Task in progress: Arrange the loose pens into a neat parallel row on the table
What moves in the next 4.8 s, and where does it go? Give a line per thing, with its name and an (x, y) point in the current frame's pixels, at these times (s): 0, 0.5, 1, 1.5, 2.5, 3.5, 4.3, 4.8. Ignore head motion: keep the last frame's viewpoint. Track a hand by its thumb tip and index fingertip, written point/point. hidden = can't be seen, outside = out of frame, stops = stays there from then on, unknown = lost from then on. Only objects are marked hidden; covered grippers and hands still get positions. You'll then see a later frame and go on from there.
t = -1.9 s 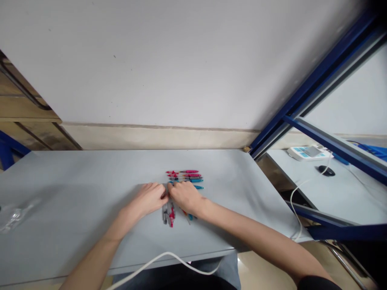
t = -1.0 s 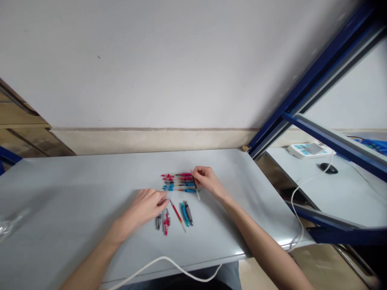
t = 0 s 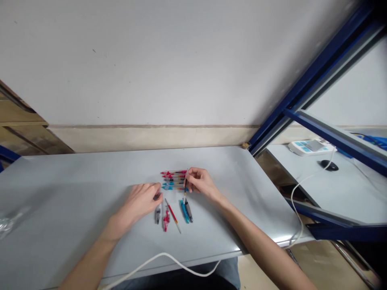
black pen barrel: (157, 214) (158, 191) (160, 191) (164, 188) (164, 182) (165, 183) stops
black ink refill: (185, 185) (180, 180) (178, 179) (172, 187) hidden hidden hidden hidden
small metal spring: hidden (169, 219) (169, 219) (169, 219) hidden hidden (177, 181) (176, 181)
left hand: (159, 192)/(155, 198) (160, 189)/(160, 191) (167, 188)/(168, 189) (168, 186)/(170, 187) (165, 183)/(172, 179) (162, 186)/(169, 182) (165, 187)/(171, 188) (164, 188)/(173, 186)
right hand: (185, 177)/(188, 180) (183, 176)/(187, 173) (185, 173)/(189, 172) (174, 186)/(178, 190) (168, 222)/(170, 217) (168, 219)/(167, 221) (180, 180)/(185, 180) (181, 180)/(183, 180)

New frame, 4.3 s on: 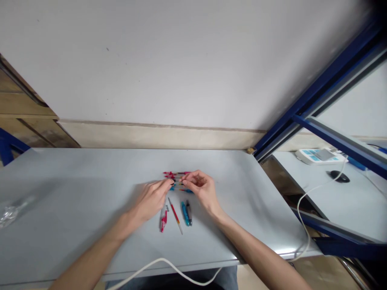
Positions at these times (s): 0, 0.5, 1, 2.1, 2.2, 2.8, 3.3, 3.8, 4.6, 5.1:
grey pen grip section: (189, 213) (189, 213) (189, 213) (186, 198) (186, 196) (185, 181) (184, 182) (184, 181) (185, 182) hidden
left hand: (167, 187)/(173, 188) (166, 188)/(175, 187) (176, 196)/(177, 192) (171, 189)/(173, 192) (170, 189)/(173, 191) (171, 191)/(173, 194) (170, 189)/(172, 193) (168, 186)/(171, 186) unknown
right hand: (183, 181)/(187, 181) (184, 181)/(186, 181) (177, 187)/(182, 187) (186, 210)/(181, 187) (191, 180)/(181, 183) (189, 173)/(185, 179) (189, 174)/(185, 180) (185, 179)/(182, 179) (184, 185)/(177, 186) (185, 181)/(182, 192)

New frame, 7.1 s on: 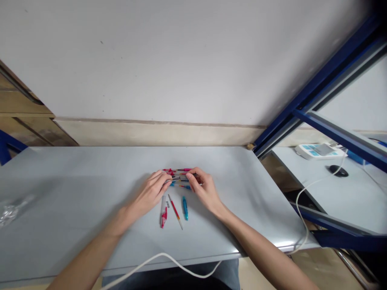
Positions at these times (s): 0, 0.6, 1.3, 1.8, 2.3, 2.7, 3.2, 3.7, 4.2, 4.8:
black pen barrel: (175, 178) (174, 178) (178, 184) (180, 184) (175, 188) stops
red pen barrel: (163, 217) (163, 217) (163, 217) (163, 217) (163, 217) (163, 217) (156, 214) (164, 195) (166, 193) (168, 185)
red ink refill: (175, 211) (175, 211) (175, 211) (175, 211) (175, 211) (175, 211) (175, 213) (180, 211) (184, 175) (185, 176)
left hand: (169, 182)/(172, 184) (171, 182)/(173, 183) (174, 189)/(174, 187) (172, 187)/(172, 185) (164, 191)/(154, 198) (164, 197)/(156, 201) (165, 193)/(160, 199) (166, 191)/(163, 196) (171, 188)/(176, 186) (163, 185)/(178, 180)
right hand: (187, 174)/(186, 179) (187, 173)/(191, 188) (190, 191)/(196, 198) (196, 188)/(198, 190) (176, 198)/(179, 197) (175, 202)/(177, 202) (171, 199)/(175, 199) (173, 199)/(177, 203) (184, 176)/(188, 185) (194, 168)/(194, 171)

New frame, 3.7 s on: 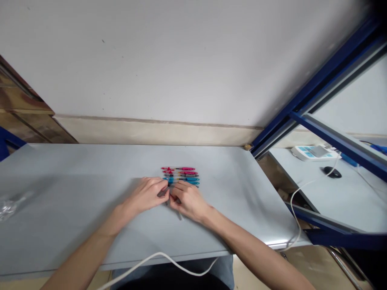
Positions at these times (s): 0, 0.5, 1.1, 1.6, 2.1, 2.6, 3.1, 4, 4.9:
red pen barrel: (162, 193) (164, 190) (166, 182) (169, 181) (169, 182) (164, 179) (154, 180) (162, 183) (163, 184)
red ink refill: (177, 208) (182, 174) (183, 174) (181, 175) (175, 182) hidden hidden hidden hidden
small metal spring: (165, 202) (165, 202) (165, 202) (165, 202) (165, 202) (165, 202) (169, 194) (177, 180) (178, 180)
left hand: (164, 189)/(161, 193) (169, 186)/(174, 184) (161, 183)/(176, 178) (170, 184)/(176, 177) (168, 183)/(173, 185) (162, 181)/(169, 179) (156, 183)/(167, 179) (163, 186)/(171, 189) unknown
right hand: (171, 197)/(174, 201) (182, 174)/(186, 183) (192, 166)/(192, 170) (186, 171)/(186, 173) (177, 180)/(181, 185) (168, 198)/(168, 198) (163, 209)/(160, 201) (181, 178)/(179, 181) (181, 177)/(181, 180)

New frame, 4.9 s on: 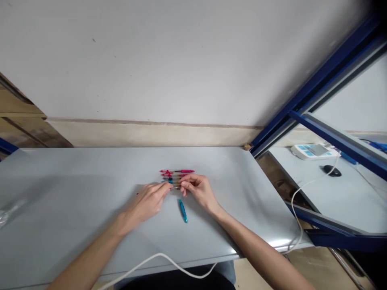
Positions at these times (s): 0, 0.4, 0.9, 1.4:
right hand: (180, 181)/(181, 184) (182, 180)/(181, 182) (176, 186)/(178, 188) (174, 188)/(178, 199)

